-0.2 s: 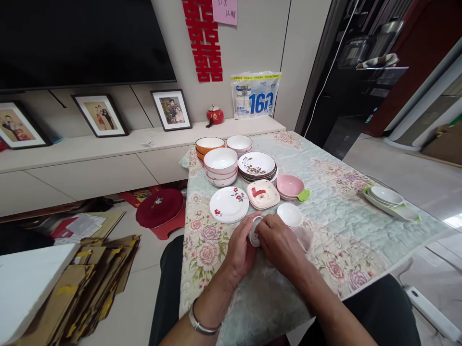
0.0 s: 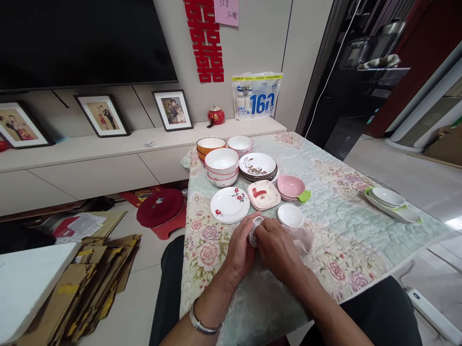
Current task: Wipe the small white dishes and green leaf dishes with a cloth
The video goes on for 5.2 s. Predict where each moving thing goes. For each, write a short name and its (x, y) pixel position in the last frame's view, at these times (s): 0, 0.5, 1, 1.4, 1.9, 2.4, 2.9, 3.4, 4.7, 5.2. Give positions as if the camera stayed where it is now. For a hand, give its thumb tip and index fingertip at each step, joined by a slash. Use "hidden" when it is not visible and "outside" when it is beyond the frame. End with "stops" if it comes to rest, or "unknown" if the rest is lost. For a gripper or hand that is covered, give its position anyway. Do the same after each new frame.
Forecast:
pale pink cloth: (302, 239) (297, 241) (299, 241) (301, 243) (299, 241) (299, 240) (288, 246) (304, 241) stops
left hand: (255, 220)/(261, 213) (251, 218)/(258, 212) (254, 217)/(262, 214) (255, 220)/(260, 214) (250, 216)/(256, 211) (249, 215)/(257, 214) (265, 228)/(262, 225) (271, 232)/(267, 230) (273, 235)/(271, 223) (271, 237)/(274, 228)
right hand: (262, 235)/(256, 239) (257, 239)/(254, 245) (257, 233)/(253, 239) (263, 230)/(259, 235) (254, 238)/(249, 236) (258, 239)/(254, 238) (274, 221)/(275, 220) (260, 227)/(255, 230) (268, 219)/(262, 220) (266, 222)/(260, 221)

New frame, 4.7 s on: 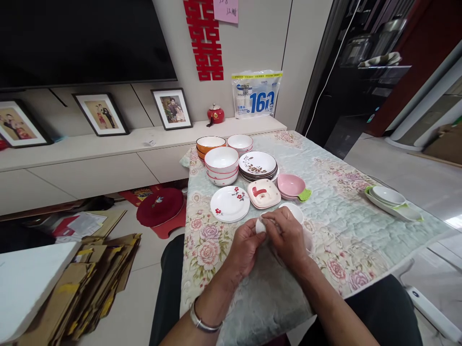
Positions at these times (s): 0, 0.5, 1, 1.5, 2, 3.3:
pale pink cloth: (305, 240) (306, 241) (280, 250) stops
right hand: (268, 218)/(263, 218) (267, 221)/(261, 220) (271, 218)/(264, 215) (276, 214)/(265, 211) (276, 214)/(266, 214) (273, 216)/(265, 207)

